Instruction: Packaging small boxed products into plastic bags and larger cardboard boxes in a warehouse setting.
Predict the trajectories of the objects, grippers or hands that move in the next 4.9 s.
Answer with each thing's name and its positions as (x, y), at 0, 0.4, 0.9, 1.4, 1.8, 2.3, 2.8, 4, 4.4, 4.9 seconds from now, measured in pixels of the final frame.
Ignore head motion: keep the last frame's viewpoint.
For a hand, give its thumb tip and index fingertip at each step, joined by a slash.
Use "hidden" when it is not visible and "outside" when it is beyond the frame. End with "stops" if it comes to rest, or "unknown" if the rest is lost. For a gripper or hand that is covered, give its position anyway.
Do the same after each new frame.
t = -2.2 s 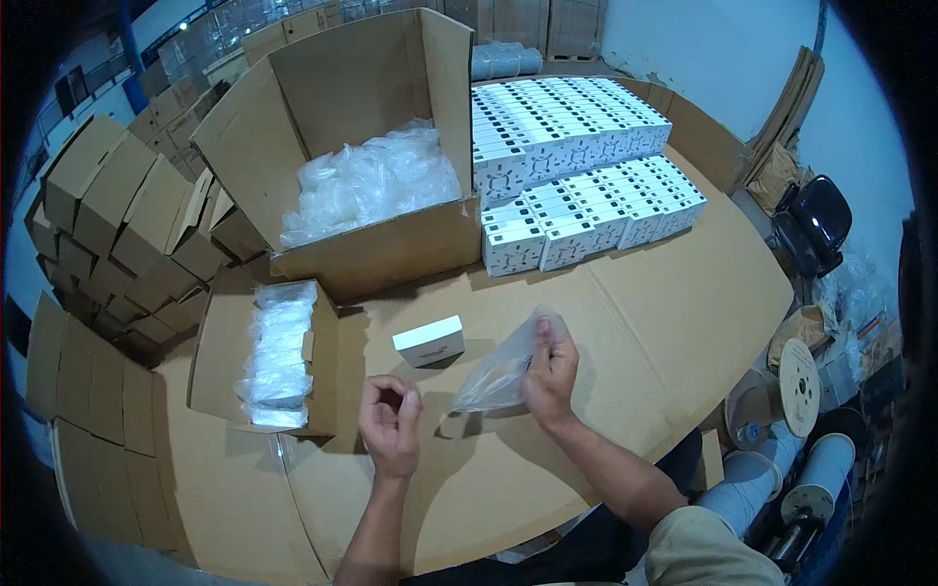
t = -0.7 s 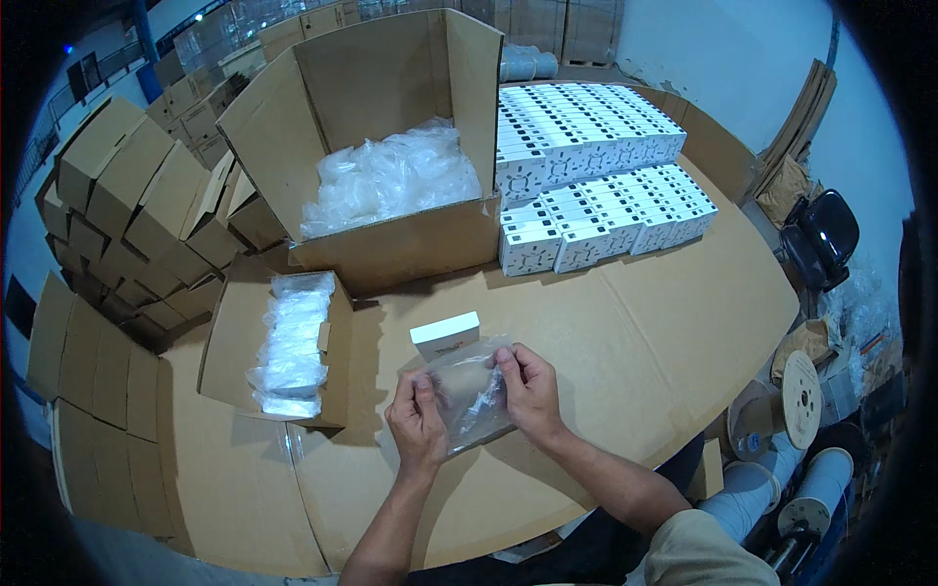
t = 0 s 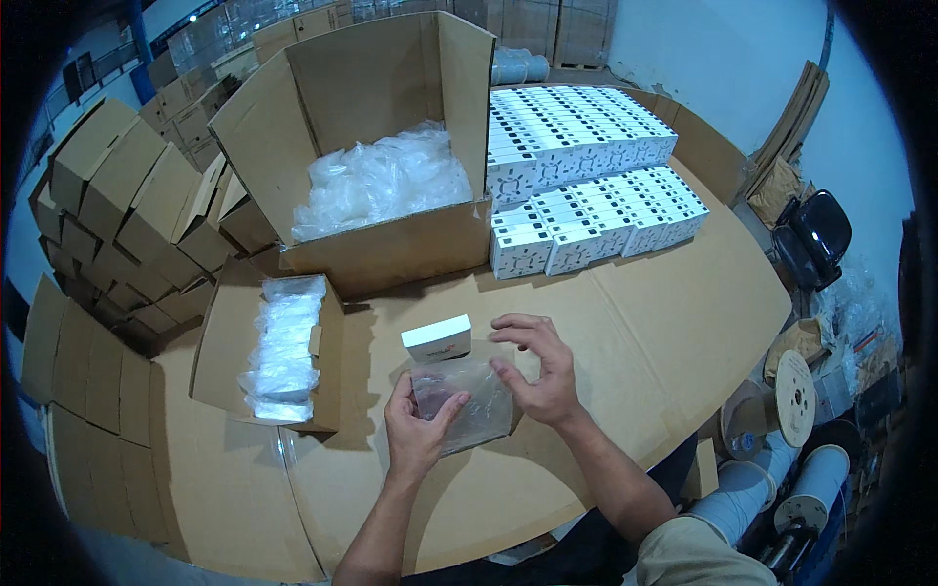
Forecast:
clear plastic bag: (466, 401) (467, 405) (468, 407) (470, 410) (466, 413) (459, 420) (456, 395) (450, 392) (451, 392) (452, 400)
small white box with logo: (438, 338) (438, 338) (438, 338) (438, 338) (438, 338) (438, 338) (438, 338) (457, 294) (452, 326) (451, 347)
right hand: (498, 354)/(502, 332) (479, 378)/(476, 364) (482, 376)/(480, 366) (482, 378)/(483, 361) (480, 386)/(481, 375) (456, 394)/(447, 378) (495, 315)/(482, 299) (494, 315)/(509, 304) (493, 327)/(507, 313) (487, 336)/(498, 323)

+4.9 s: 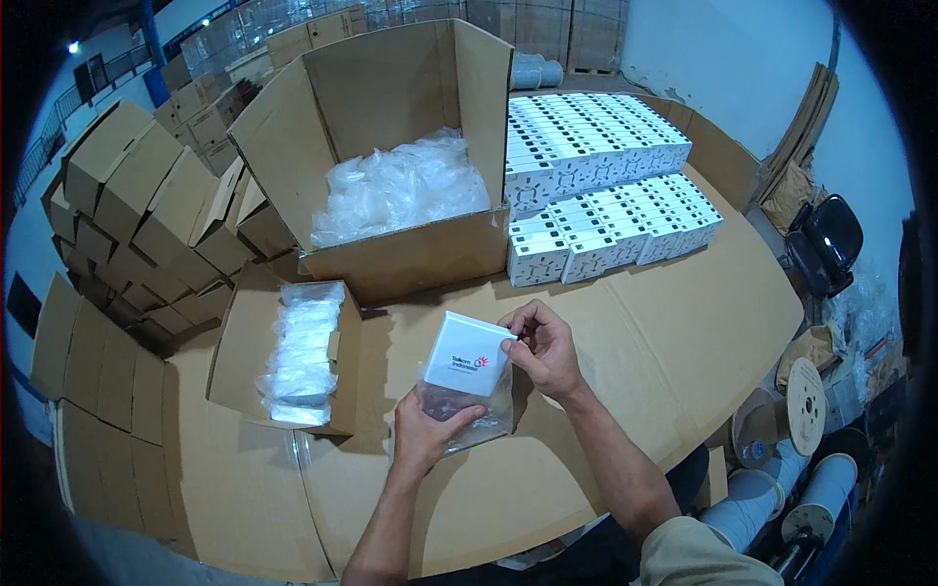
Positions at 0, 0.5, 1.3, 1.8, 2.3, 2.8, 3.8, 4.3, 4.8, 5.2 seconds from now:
clear plastic bag: (467, 406) (470, 410) (455, 400) (456, 393) (454, 385) (446, 382) (456, 388) (455, 392) (462, 391) (462, 390)
small white box with logo: (469, 355) (475, 369) (447, 370) (456, 396) (454, 391) (446, 388) (459, 389) stops
left hand: (480, 411)/(456, 389) (485, 410)/(459, 384) (454, 385)/(438, 375) (446, 381)/(428, 369) (408, 371)/(430, 367) (389, 368)/(421, 355) (436, 377)/(422, 382) (436, 376)/(418, 375) (443, 392)/(431, 381) (452, 395)/(443, 374)
right hand: (503, 344)/(515, 332) (500, 345)/(508, 334) (471, 367)/(465, 357) (470, 360)/(460, 347) (471, 365)/(461, 342) (463, 388)/(455, 360) (477, 363)/(485, 359) (481, 393)/(466, 373) stops

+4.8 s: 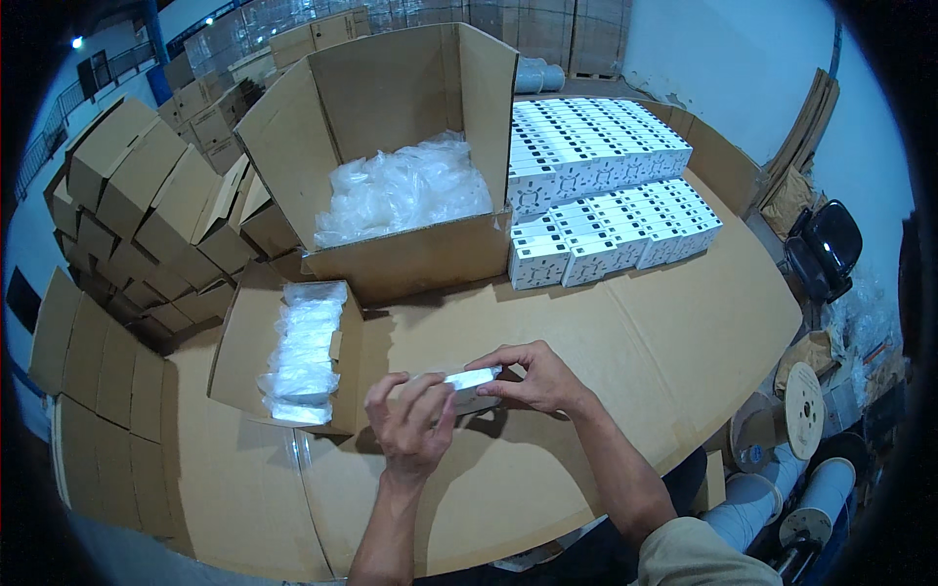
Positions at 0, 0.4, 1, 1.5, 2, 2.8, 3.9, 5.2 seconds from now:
clear plastic bag: (462, 393) (462, 392) (456, 398) (421, 343) (313, 375) (292, 399) (299, 399) hidden
small white box with logo: (465, 391) (465, 392) (459, 397) (428, 343) (319, 376) (295, 399) (302, 400) hidden
left hand: (443, 393)/(432, 382) (452, 396)/(443, 375) (457, 401)/(439, 378) (446, 488)/(412, 451) (435, 510)/(415, 480) (436, 510)/(415, 480) unknown
right hand: (482, 390)/(469, 368) (483, 392)/(471, 370) (488, 399)/(477, 377) (458, 359)/(456, 340) (353, 387)/(350, 367) (334, 403)/(278, 375) (340, 455)/(301, 393) (481, 449)/(454, 381)

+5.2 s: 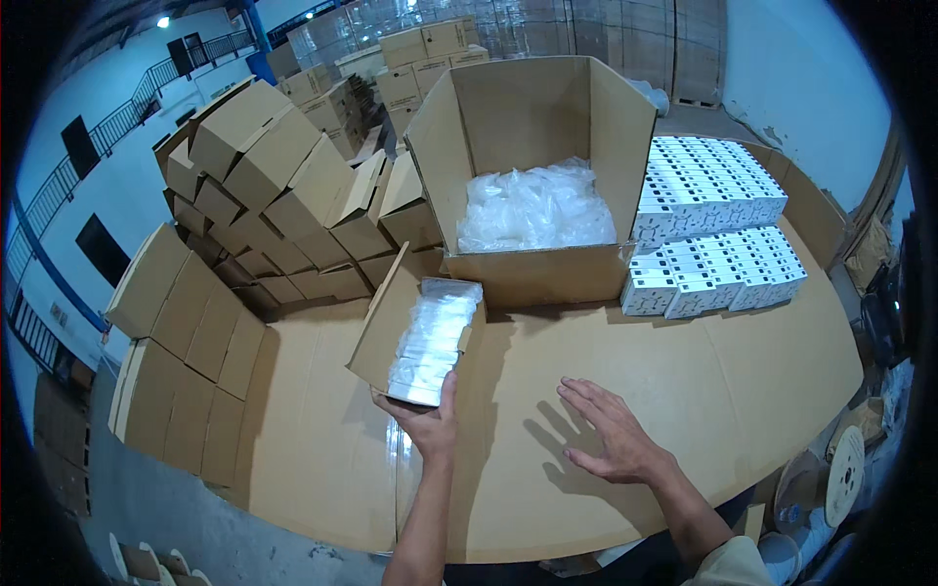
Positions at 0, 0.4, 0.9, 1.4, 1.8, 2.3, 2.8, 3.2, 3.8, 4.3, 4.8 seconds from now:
small cardboard carton of bagged products: (428, 340) (456, 367) (561, 443) (590, 458) (583, 455) (587, 448) (587, 451) (587, 449) (580, 443) stops
left hand: (452, 375)/(376, 376) (450, 415)/(375, 388) (501, 476)/(462, 417) (537, 496)/(508, 437) (536, 491)/(512, 443) (521, 477)/(506, 433) (521, 481)/(510, 456) (515, 480)/(505, 455) (523, 478)/(512, 458) (573, 484)/(547, 465) (548, 476)/(537, 463)
right hand: (572, 452)/(564, 387) (591, 471)/(595, 406) (604, 490)/(640, 430) (607, 479)/(646, 454) (611, 465)/(637, 440) (594, 483)/(607, 469) (595, 488)/(602, 478) (637, 469)/(649, 455) (618, 478)/(621, 473) (594, 485)/(600, 480) (607, 473)/(613, 467)

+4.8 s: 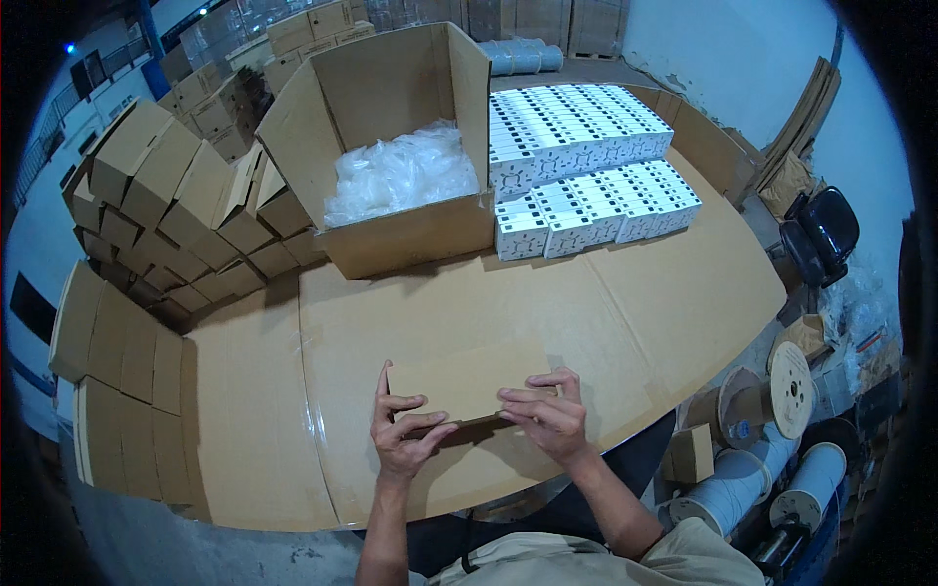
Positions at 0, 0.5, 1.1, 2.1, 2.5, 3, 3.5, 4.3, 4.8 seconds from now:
small cardboard carton of bagged products: (467, 385) (466, 386) (421, 382) hidden (57, 432) (60, 426) stops
left hand: (453, 427)/(436, 415) (446, 431)/(424, 403) (408, 435)/(358, 396) unknown
right hand: (506, 415)/(510, 408) (533, 405)/(535, 395) (569, 417)/(571, 392) (560, 413)/(571, 384) (565, 399)/(572, 381) (563, 404)/(573, 380) (557, 410)/(570, 388) (562, 414)/(571, 396) (563, 416)/(567, 401)

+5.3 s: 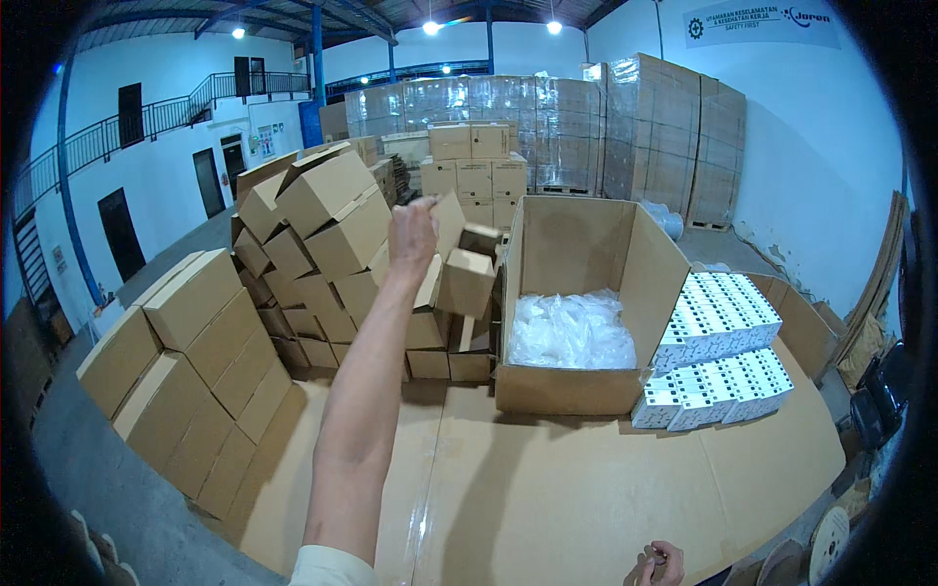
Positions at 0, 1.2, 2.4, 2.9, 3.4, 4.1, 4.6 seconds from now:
empty small cardboard carton: (463, 270) (484, 477) (477, 478) (470, 463) (462, 435) stops
left hand: (429, 212)/(435, 199) (393, 504)/(388, 485) outside/(468, 569) (495, 529)/(433, 511) (488, 498)/(430, 483) (567, 525)/(567, 504) (578, 473)/(579, 455)
right hand: (650, 557)/(655, 546) (509, 456)/(515, 420) (514, 410)/(517, 413) (560, 449)/(561, 445) (577, 470)/(576, 466) (580, 476)/(576, 469) (666, 417)/(667, 401)

